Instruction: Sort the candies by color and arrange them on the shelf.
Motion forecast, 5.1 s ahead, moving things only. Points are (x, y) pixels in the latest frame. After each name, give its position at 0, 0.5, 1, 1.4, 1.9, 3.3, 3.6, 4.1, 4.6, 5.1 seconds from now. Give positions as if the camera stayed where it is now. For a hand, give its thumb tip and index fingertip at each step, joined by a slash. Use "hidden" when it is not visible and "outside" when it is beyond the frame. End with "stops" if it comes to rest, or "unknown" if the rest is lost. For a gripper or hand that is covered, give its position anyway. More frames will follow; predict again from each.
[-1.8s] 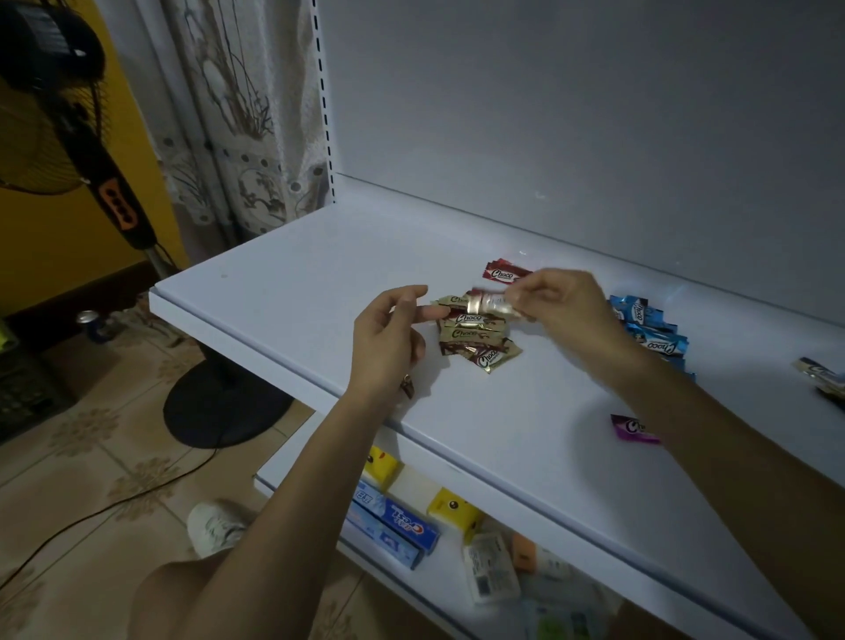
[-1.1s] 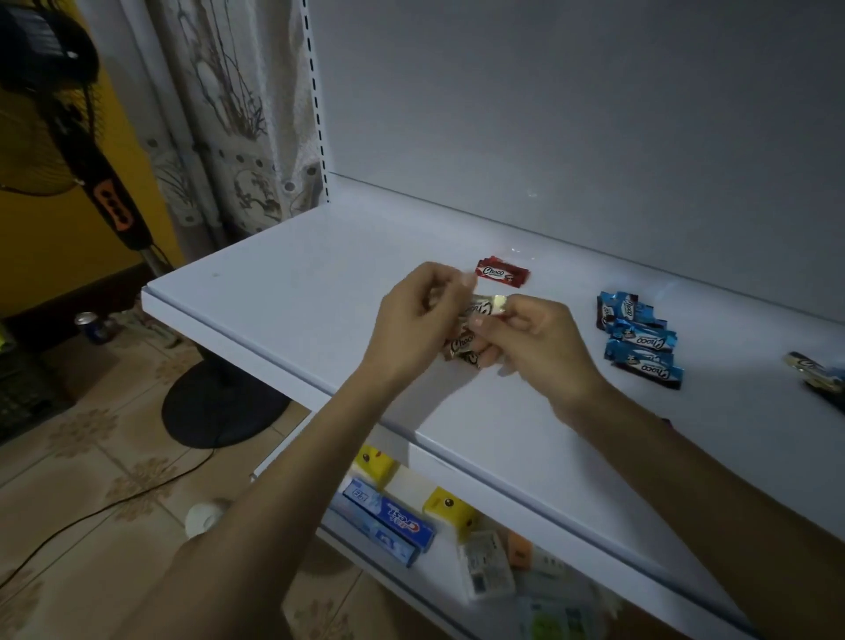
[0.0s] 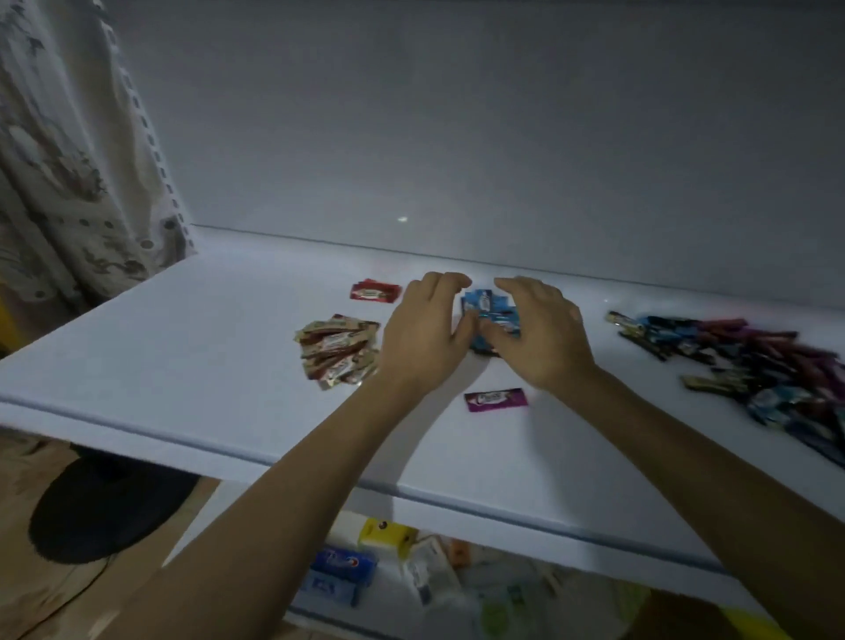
bunch of mixed candies: (787, 404) (787, 404) (815, 405) (809, 384) (742, 340) (326, 305) (281, 310) (289, 303) (283, 298) (273, 307)
red Choco candy: hidden hidden hidden hidden hidden (330, 267) (355, 267) (368, 288) hidden hidden
red Choco candy: hidden hidden hidden hidden hidden hidden (304, 303) (316, 293) (313, 288) (374, 294)
blue Choco candy: hidden hidden hidden hidden (713, 326) hidden (247, 309) (257, 302) (254, 288) (248, 292)
left hand: (472, 310)/(466, 284) (791, 416)/(749, 362) outside/(804, 363) (804, 393)/(787, 360) (741, 326)/(740, 327) (300, 289)/(334, 292) (260, 281)/(292, 298) (267, 276)/(300, 301) (267, 266)/(292, 287) (270, 272)/(279, 275)
right hand: (477, 318)/(497, 283) (786, 398)/(817, 380) (839, 402)/(836, 397) (840, 404)/(835, 394) (834, 366)/(821, 359) (348, 267)/(327, 260) (378, 263)/(365, 266) (378, 289)/(387, 296) (304, 277)/(309, 295) (372, 274)/(388, 283)

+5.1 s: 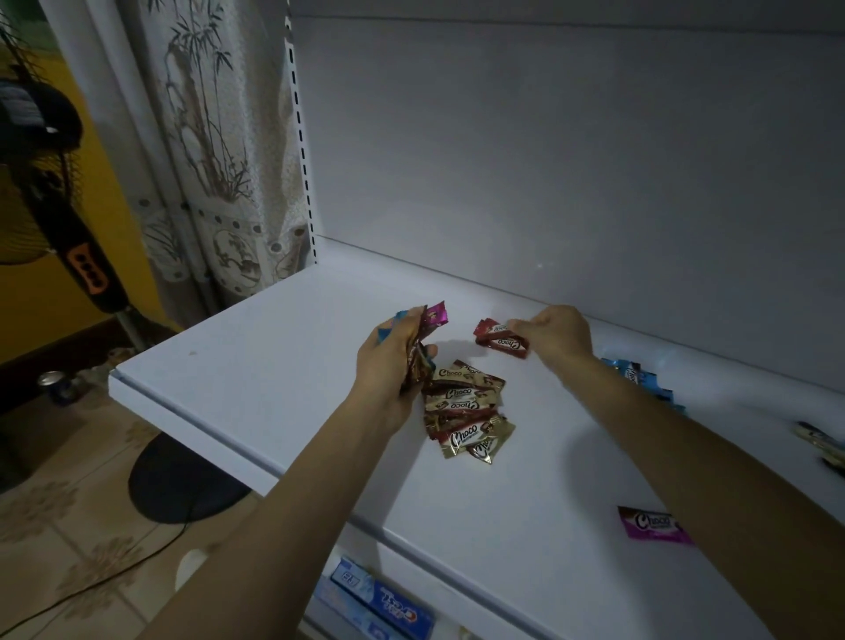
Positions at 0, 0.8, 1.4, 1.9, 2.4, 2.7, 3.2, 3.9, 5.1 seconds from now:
bunch of mixed candies: (415, 350) (557, 455) (623, 504) (513, 448) (377, 395) (389, 372) (376, 350) (358, 355) (357, 373)
purple Choco candy: (432, 319) (658, 448) (693, 555) stops
gold Choco candy: hidden hidden (673, 480) (591, 413) (443, 378) hidden hidden hidden hidden
gold Choco candy: hidden hidden hidden hidden hidden (405, 382) (400, 347) (414, 322) (397, 389)
blue Choco candy: (389, 327) (539, 413) (615, 453) (491, 401) (343, 353) (356, 360) (337, 343) (327, 340) (342, 348)
left hand: (417, 311)/(422, 312) (587, 402)/(570, 397) (655, 440)/(652, 471) (513, 376)/(525, 399) (360, 326)/(372, 353) (373, 341)/(398, 357) (358, 322)/(371, 338) (334, 319)/(348, 343) (344, 336)/(363, 353)
right hand: (509, 321)/(526, 335) (683, 438)/(667, 436) (680, 471)/(673, 468) (618, 416)/(619, 422) (466, 371)/(457, 369) (403, 388)/(398, 377) (410, 331)/(415, 343) (407, 313)/(414, 311) (390, 421)/(412, 430)

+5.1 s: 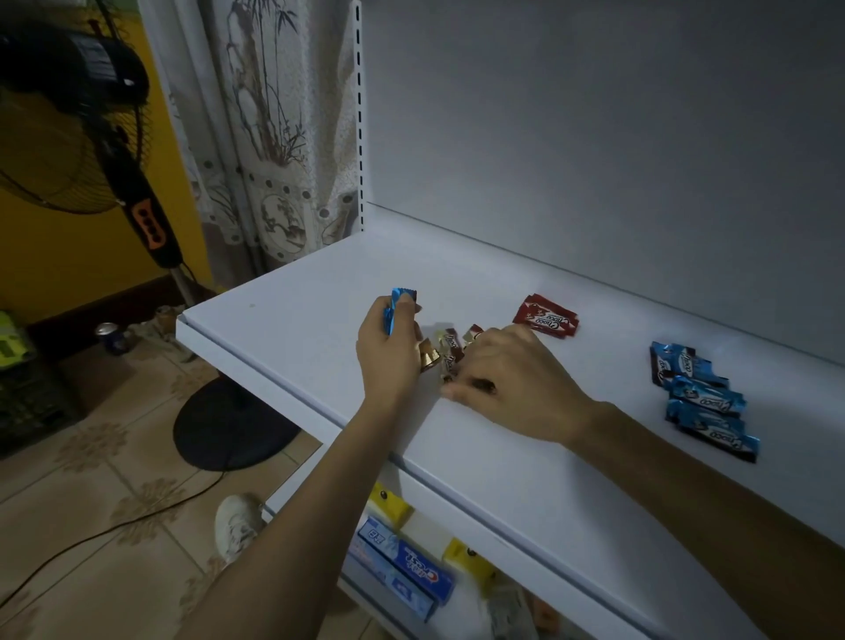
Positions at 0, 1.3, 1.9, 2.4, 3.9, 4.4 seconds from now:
gold Choco candy: (450, 351) hidden (460, 366) stops
blue Choco candy: (399, 306) (530, 315) (817, 404) (726, 391) hidden hidden
blue Choco candy: hidden hidden (732, 407) (694, 396) (715, 393) (769, 404)
left hand: (402, 295)/(419, 313) (507, 306)/(530, 312) (745, 373)/(747, 363) (697, 346)/(717, 338) (704, 401)/(684, 371) outside
right hand: (444, 380)/(462, 392) (530, 305)/(526, 306) (825, 404)/(829, 400) (749, 375)/(749, 385) (717, 370)/(715, 355) outside

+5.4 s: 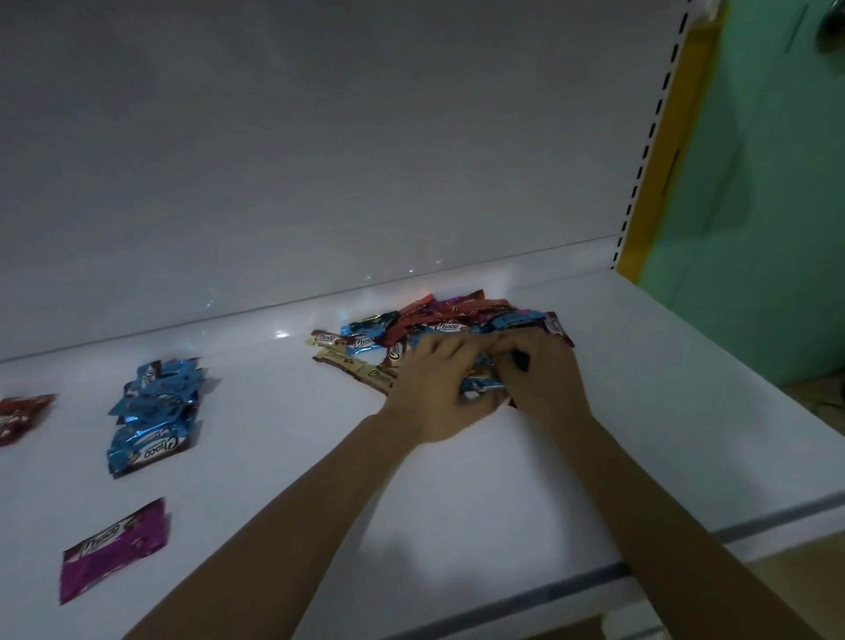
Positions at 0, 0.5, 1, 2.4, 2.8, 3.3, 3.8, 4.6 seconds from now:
bunch of mixed candies: (481, 371) (502, 358) (453, 319) outside outside outside outside outside
purple Choco candy: hidden hidden hidden outside outside outside (57, 546) hidden
left hand: (502, 390)/(491, 333) (514, 375)/(501, 353) (446, 310)/(450, 291) outside outside outside outside outside
right hand: (501, 356)/(488, 350) (534, 334)/(524, 326) (515, 327)/(514, 331) outside outside outside (53, 539)/(31, 540) outside

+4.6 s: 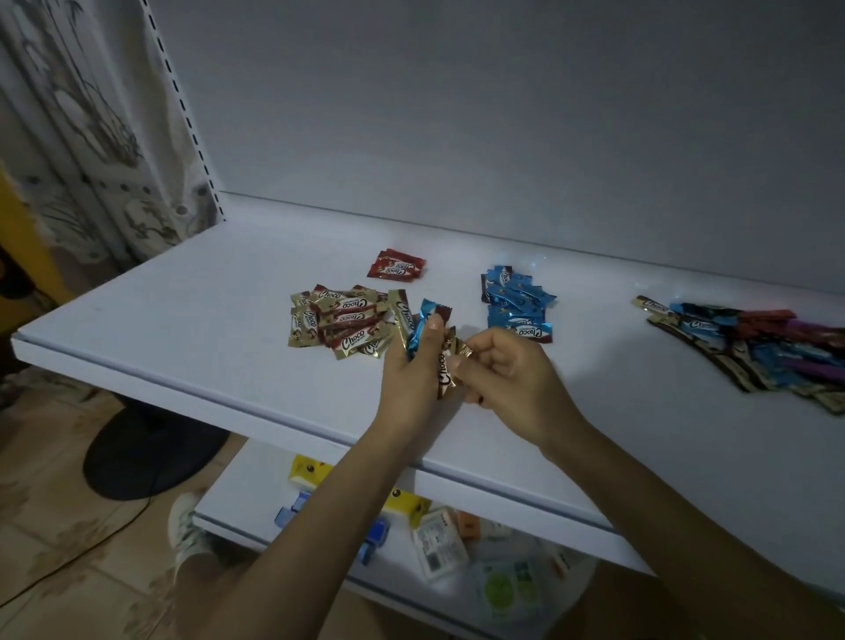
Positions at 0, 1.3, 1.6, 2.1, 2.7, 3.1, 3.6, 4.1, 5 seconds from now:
bunch of mixed candies: (428, 337) (243, 298) (251, 300) (295, 299) (539, 300) (482, 321) (522, 307) (527, 310) hidden
gold Choco candy: (452, 363) (303, 300) (301, 300) (298, 301) (293, 302) (293, 302) (293, 302) (293, 302) hidden
blue Choco candy: (426, 323) (221, 284) (226, 278) (271, 269) (550, 244) (531, 304) (539, 296) hidden hidden
gold Choco candy: (401, 315) (206, 279) (220, 279) (261, 256) (526, 250) (474, 279) (510, 273) (530, 268) (297, 294)
left hand: (440, 316)/(457, 328) (240, 277)/(261, 279) (251, 280)/(275, 293) (303, 273)/(313, 287) (545, 264)/(551, 251) (483, 290)/(477, 321) (523, 277)/(523, 315) (545, 276)/(547, 316) (264, 293)/(275, 318)
right hand: (450, 361)/(456, 363) (295, 278)/(286, 289) (254, 276)/(247, 276) (292, 252)/(287, 265) (556, 234)/(545, 241) (541, 283)/(539, 290) (557, 279)/(562, 284) (530, 253)/(522, 272) (298, 259)/(302, 281)

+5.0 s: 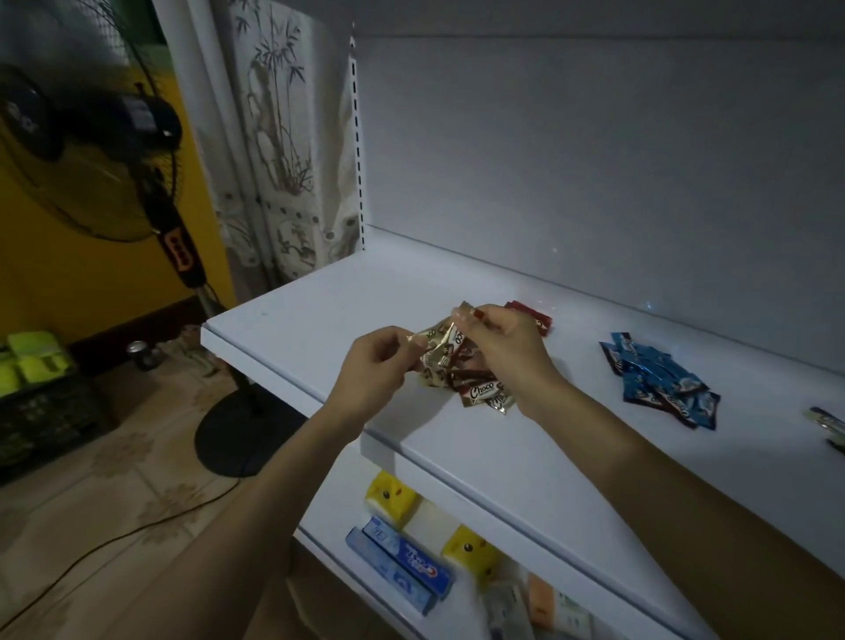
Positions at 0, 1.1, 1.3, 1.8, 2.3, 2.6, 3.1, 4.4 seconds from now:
purple Choco candy: hidden (421, 344) (474, 352) (608, 458) (648, 477) (614, 466) stops
left hand: (419, 333)/(421, 357) (424, 312)/(445, 291) (475, 318)/(509, 299) (607, 436)/(616, 428) (638, 453)/(644, 450) (813, 493)/(817, 462) outside outside
right hand: (456, 308)/(453, 328) (454, 332)/(455, 327) (470, 366)/(476, 346) (627, 459)/(633, 457) (685, 489)/(724, 510) (818, 517)/(830, 497) outside outside

